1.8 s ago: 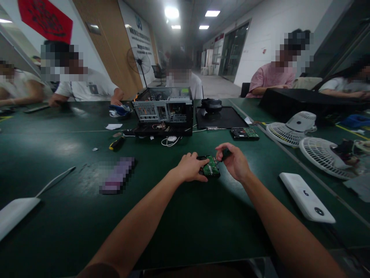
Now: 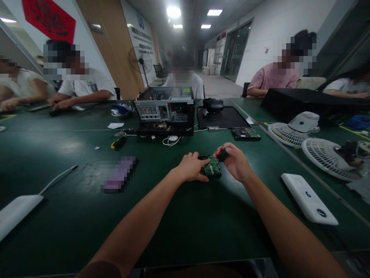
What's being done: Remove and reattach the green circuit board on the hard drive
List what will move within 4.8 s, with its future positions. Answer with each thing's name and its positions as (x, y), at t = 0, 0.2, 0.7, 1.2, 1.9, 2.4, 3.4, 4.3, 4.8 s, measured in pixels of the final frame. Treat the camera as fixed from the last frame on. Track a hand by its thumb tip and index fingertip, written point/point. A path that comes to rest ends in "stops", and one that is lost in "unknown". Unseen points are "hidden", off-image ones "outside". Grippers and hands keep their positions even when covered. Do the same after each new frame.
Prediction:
right hand: (225, 148)/(225, 148) (226, 148)/(220, 145) (226, 147)/(225, 151) (225, 150)/(225, 157) (228, 146)/(220, 151) (227, 146)/(219, 150) (224, 149)/(218, 146) (224, 154)/(220, 156) (223, 151)/(218, 152)

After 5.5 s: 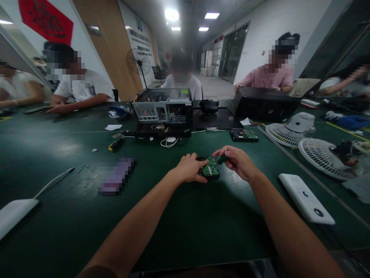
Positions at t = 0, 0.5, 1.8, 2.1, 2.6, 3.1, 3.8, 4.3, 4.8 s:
right hand: (224, 152)/(222, 155) (220, 152)/(216, 155) (220, 152)/(216, 153) (224, 150)/(222, 152) (223, 153)/(218, 157) (222, 149)/(216, 151) (225, 150)/(222, 153) (225, 152)/(217, 154) (225, 151)/(217, 147)

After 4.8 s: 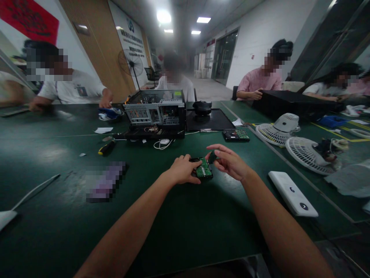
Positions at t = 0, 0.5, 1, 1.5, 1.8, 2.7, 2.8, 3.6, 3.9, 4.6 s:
right hand: (215, 151)/(209, 148) (216, 152)/(215, 151) (215, 152)/(211, 157) (218, 148)/(211, 150) (216, 152)/(214, 151) (217, 155)/(213, 158) (216, 154)/(213, 155) (214, 155)/(215, 154) (216, 155)/(210, 154) (216, 151)/(215, 149)

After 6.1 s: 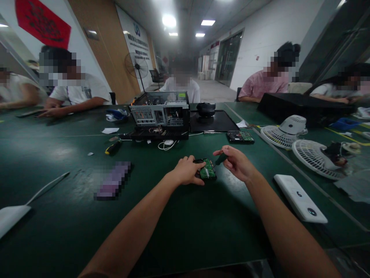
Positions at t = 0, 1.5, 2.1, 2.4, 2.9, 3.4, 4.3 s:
dark-handled screwdriver: (220, 159) (218, 160) (217, 159) (216, 162) (218, 158) (222, 152) (252, 146)
right hand: (223, 150)/(223, 151) (221, 151)/(216, 149) (218, 153)/(216, 151) (217, 155)/(219, 157) (219, 149)/(222, 151) (215, 154)/(216, 149) (246, 141)/(245, 141)

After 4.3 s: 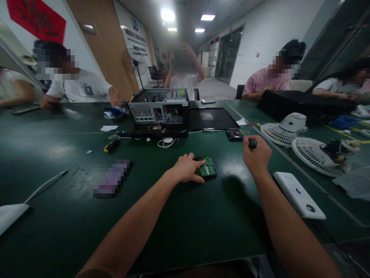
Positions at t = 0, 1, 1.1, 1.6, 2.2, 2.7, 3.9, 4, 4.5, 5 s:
dark-handled screwdriver: (253, 144) (230, 156) (230, 155) (228, 155) (219, 164) (222, 160) (220, 164) stops
right hand: (246, 139)/(246, 139) (227, 156)/(227, 156) (229, 156)/(229, 156) (227, 157)/(227, 156) (214, 167)/(212, 166) (216, 164)/(214, 164) (214, 167)/(213, 167) stops

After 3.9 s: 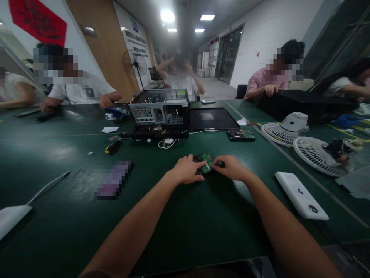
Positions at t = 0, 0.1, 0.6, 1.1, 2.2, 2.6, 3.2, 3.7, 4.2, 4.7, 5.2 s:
dark-handled screwdriver: (220, 164) (220, 164) (219, 163) (219, 163) (219, 164) (231, 153) (225, 156) (219, 157) stops
right hand: (214, 166)/(213, 167) (214, 167)/(213, 167) (213, 167)/(212, 167) (214, 167)/(212, 168) (214, 166)/(213, 167) (236, 141)/(230, 147) (228, 146)/(226, 153) (223, 147)/(215, 150) (220, 149)/(218, 151) (223, 147)/(214, 146) (226, 145)/(219, 149)

